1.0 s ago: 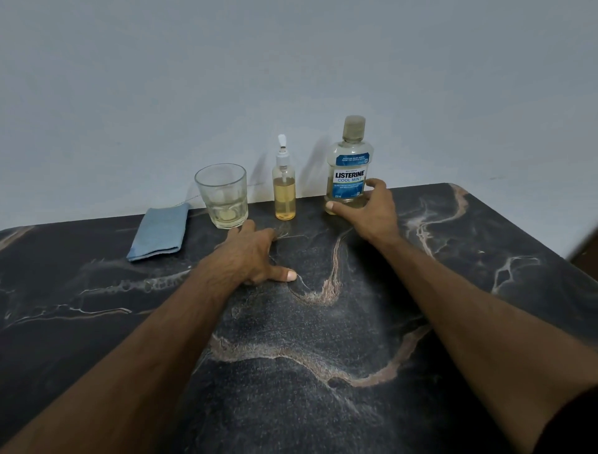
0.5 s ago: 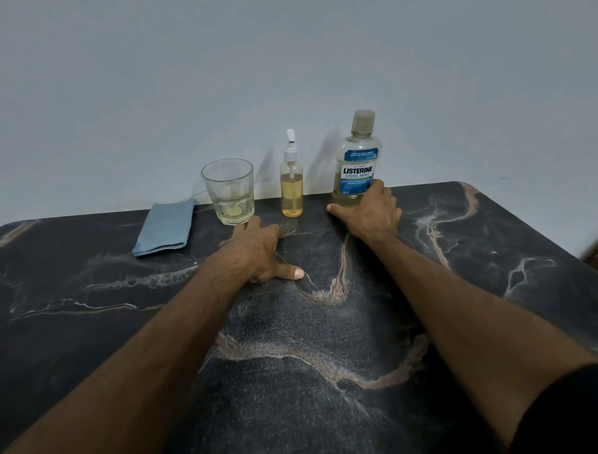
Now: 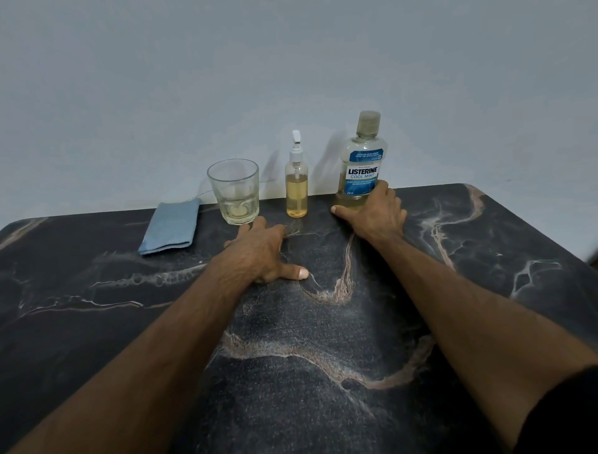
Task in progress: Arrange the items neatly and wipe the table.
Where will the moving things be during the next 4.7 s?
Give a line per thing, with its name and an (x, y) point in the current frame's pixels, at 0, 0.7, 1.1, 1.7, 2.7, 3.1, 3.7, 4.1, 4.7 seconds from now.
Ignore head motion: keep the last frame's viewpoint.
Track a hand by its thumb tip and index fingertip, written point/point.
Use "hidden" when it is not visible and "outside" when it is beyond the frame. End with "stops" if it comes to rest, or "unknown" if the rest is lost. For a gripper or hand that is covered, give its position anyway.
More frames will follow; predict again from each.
folded blue cloth: (170, 227) (170, 227) (170, 227) (166, 225) (290, 411) outside (323, 393) (295, 361) (318, 343)
left hand: (307, 275)/(284, 234) (307, 274)/(284, 235) (273, 282)/(251, 261) (178, 304)/(165, 286) outside/(214, 418) outside outside/(236, 452) outside/(226, 445) (117, 427)/(155, 390)
right hand: (332, 205)/(375, 186) (330, 212)/(389, 179) (323, 210)/(347, 193) (167, 247)/(176, 233) outside/(333, 427) outside/(331, 415) (317, 417)/(323, 360) (287, 384)/(296, 340) (314, 359)/(323, 319)

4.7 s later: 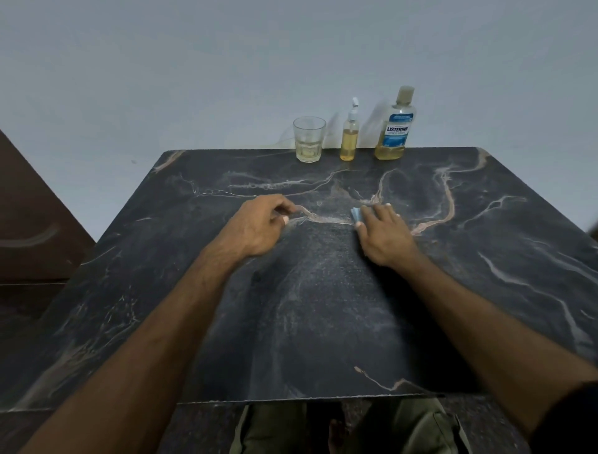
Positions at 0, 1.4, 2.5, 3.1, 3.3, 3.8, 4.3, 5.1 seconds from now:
folded blue cloth: (361, 220) (359, 218) (296, 210) (303, 187) (268, 203) (369, 217) (296, 217) (271, 172)
left hand: (285, 215)/(295, 209) (298, 245)/(287, 225) (278, 217)/(284, 209) (264, 196)/(270, 191) (257, 191)/(264, 187) (262, 205)/(270, 200) (257, 214)/(265, 205) (261, 203)/(260, 194)
right hand: (359, 221)/(364, 210) (359, 222)/(362, 207) (296, 216)/(296, 199) (299, 191)/(303, 180) (265, 214)/(265, 199) (370, 218)/(368, 205) (291, 204)/(299, 189) (269, 189)/(272, 185)

